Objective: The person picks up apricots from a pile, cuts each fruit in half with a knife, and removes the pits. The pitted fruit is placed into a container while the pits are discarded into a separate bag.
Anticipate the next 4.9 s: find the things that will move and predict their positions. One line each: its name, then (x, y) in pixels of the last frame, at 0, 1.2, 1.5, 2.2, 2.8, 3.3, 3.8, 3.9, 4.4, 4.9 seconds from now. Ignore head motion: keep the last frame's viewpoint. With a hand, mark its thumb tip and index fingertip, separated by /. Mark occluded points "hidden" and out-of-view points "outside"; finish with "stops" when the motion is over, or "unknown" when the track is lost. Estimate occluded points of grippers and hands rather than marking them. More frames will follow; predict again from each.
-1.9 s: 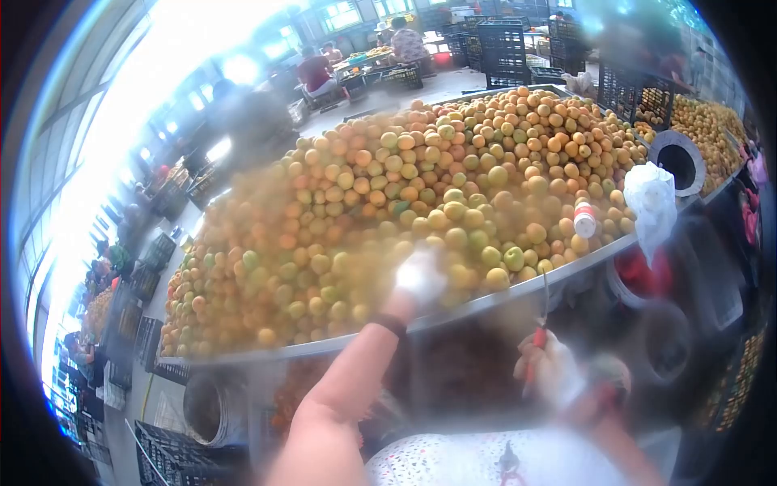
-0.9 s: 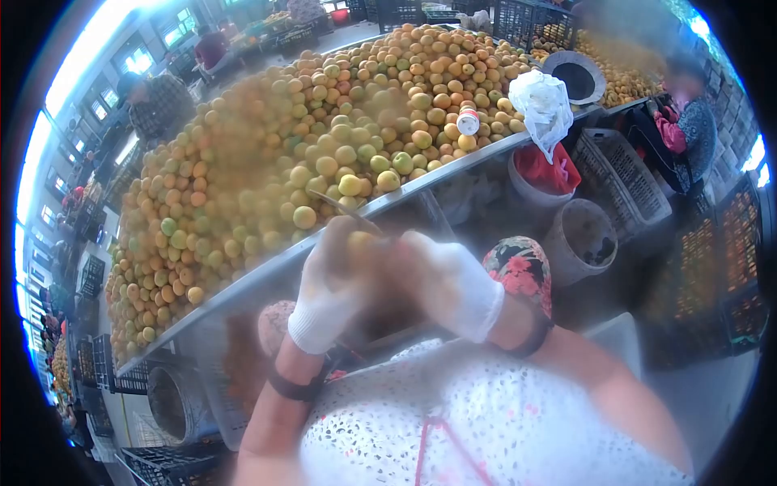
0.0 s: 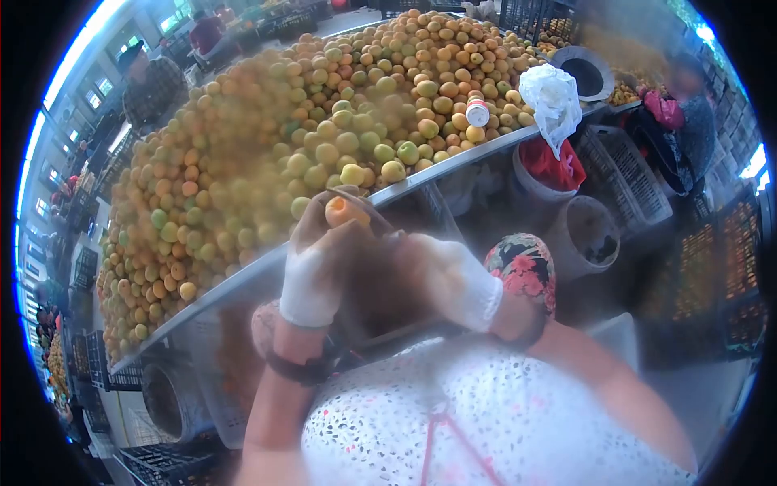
red-handled curved knife: (384, 226) (407, 233) (414, 242) (406, 243) (450, 219) (434, 212) (445, 179) (441, 180) (410, 214) (424, 223)
orange apricot: (345, 213) (375, 205) (382, 214) (378, 212) (407, 240) (424, 252) (420, 235) (416, 237) (412, 265) (412, 280)
left hand: (350, 224)/(354, 193) (380, 202)/(380, 201) (382, 214)/(389, 202) (359, 206)/(398, 217) (398, 247)/(407, 229) (419, 250)/(441, 225) (373, 226)/(400, 226) (365, 229)/(397, 233) (421, 288)/(419, 256) (386, 263)/(408, 261)
right hand: (401, 253)/(399, 263) (405, 252)/(416, 245) (404, 263)/(417, 254) (403, 259)/(416, 255) (441, 243)/(448, 232) (434, 237)/(434, 241) (421, 216)/(427, 208) (429, 212)/(427, 211) (416, 245)/(417, 240) (416, 255)/(415, 249)

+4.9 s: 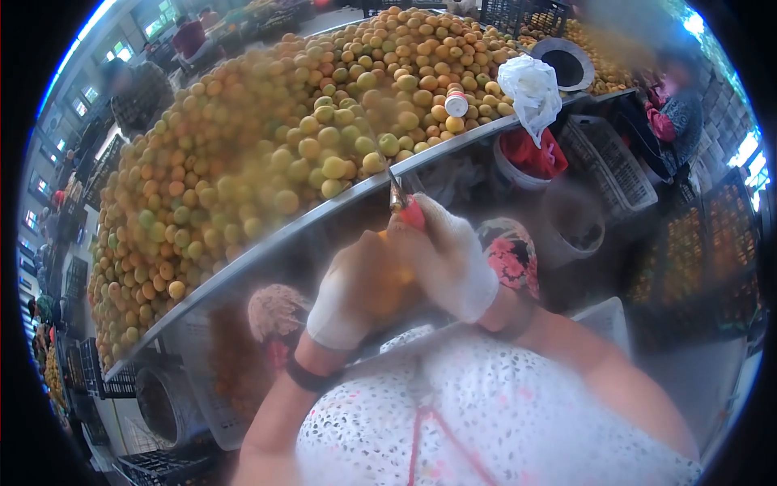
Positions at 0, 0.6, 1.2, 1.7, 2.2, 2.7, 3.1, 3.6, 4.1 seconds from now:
red-handled curved knife: (399, 199) (411, 193) (385, 221) (402, 211) (408, 177) (399, 190) (404, 183) (381, 189) (387, 164)
orange apricot: (391, 258) (394, 256) (396, 262) (395, 259) (364, 282) (342, 278) (311, 290) (209, 342) hidden
left hand: (365, 242)/(389, 243) (374, 242)/(399, 256) (382, 248)/(398, 257) (391, 264)/(400, 268) (338, 274)/(353, 267) (336, 288)/(337, 277) (291, 286)/(307, 291) (208, 348)/(204, 345) (241, 343)/(241, 344)
right hand: (393, 229)/(392, 226) (402, 229)/(412, 218) (407, 275)/(424, 235) (408, 274)/(418, 245) (394, 255)/(398, 248) (365, 269)/(374, 242) (370, 250)/(365, 237) (373, 230)/(371, 212) (390, 187)/(387, 167)

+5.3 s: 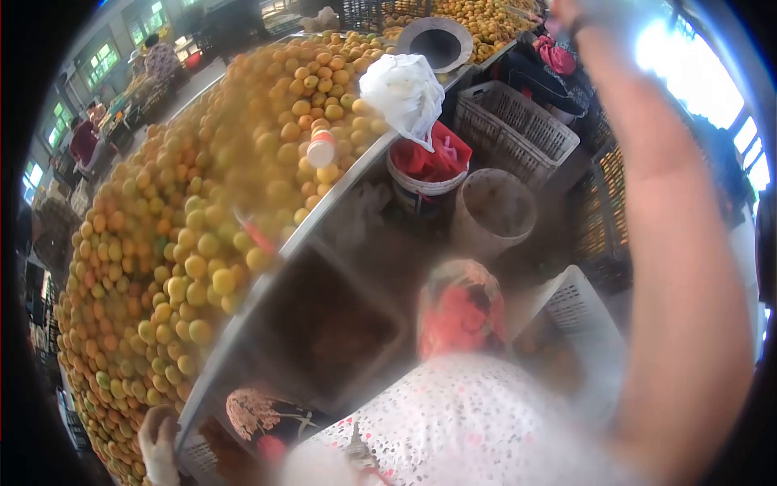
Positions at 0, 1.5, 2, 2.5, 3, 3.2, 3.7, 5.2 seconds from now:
white plastic bag: (403, 96) (396, 96) (406, 91) (419, 90) (415, 80) (403, 81) (395, 99) (398, 93)
left hand: (171, 424)/(175, 420) (241, 312)/(243, 305) (251, 294)/(253, 287) (278, 159)/(278, 154) (301, 189)/(301, 183) (301, 209)/(302, 201) (305, 215)/(305, 212) (301, 241)/(304, 230)
right hand: outside (409, 72)/(414, 64) (441, 82)/(437, 83) (461, 91)/(454, 92) (444, 74)/(445, 61) (399, 83)/(394, 70) (424, 91)/(425, 88) (412, 80)/(418, 73)

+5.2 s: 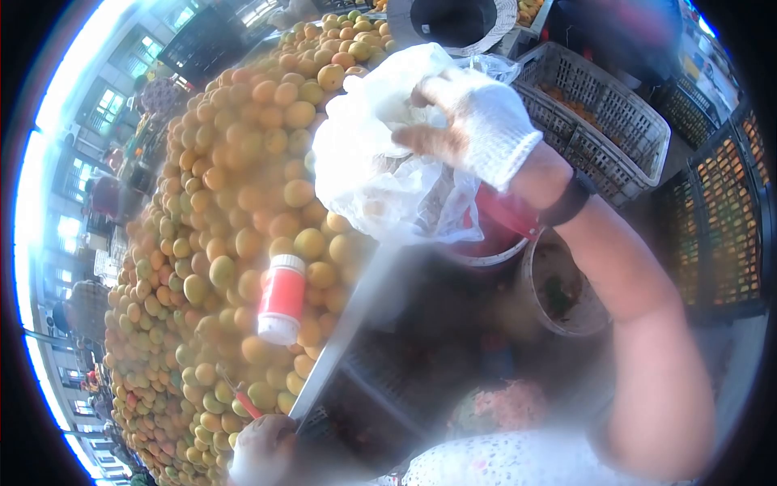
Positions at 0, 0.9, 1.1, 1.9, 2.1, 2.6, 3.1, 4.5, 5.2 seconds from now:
white plastic bag: (393, 146) (405, 140) (412, 142) (404, 146) (406, 151) (396, 164) (358, 274) (346, 283) (353, 275)
left hand: (293, 449)/(294, 427) (295, 445)/(295, 421) (294, 440)/(295, 421) (298, 441)/(293, 421) (297, 442)/(294, 418) (292, 432)/(293, 418) (344, 446)/(337, 413) (316, 305)/(325, 285) (336, 285)/(334, 254)
right hand: (410, 123)/(420, 96) (408, 185)/(406, 180) (392, 184)/(391, 183) (443, 85)/(444, 68) (436, 101)/(448, 71) (433, 114)/(417, 100) (401, 209)/(368, 188) (433, 249)/(391, 238) (434, 256)/(393, 242)

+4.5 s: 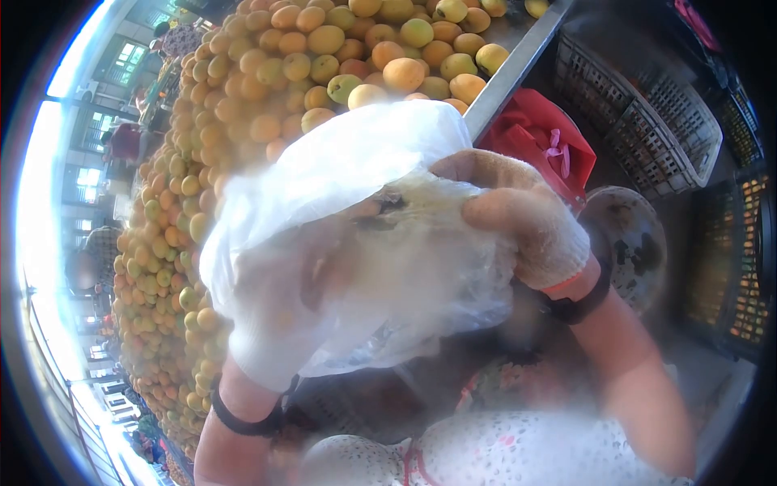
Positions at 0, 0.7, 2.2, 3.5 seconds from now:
left hand: (324, 257)/(336, 233) (351, 234)/(352, 195) (341, 229)/(339, 214) outside
right hand: (483, 203)/(426, 181) (484, 213)/(428, 187) (483, 202)/(433, 187) (470, 139)/(414, 123)

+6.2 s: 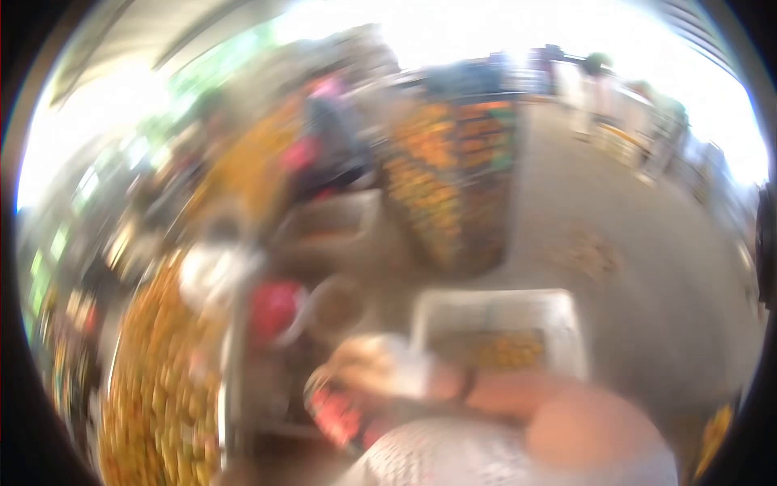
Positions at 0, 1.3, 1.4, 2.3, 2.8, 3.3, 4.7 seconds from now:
white plastic bag: (215, 275) (215, 275) (215, 275) (207, 283) (203, 288) (180, 315) (180, 315)

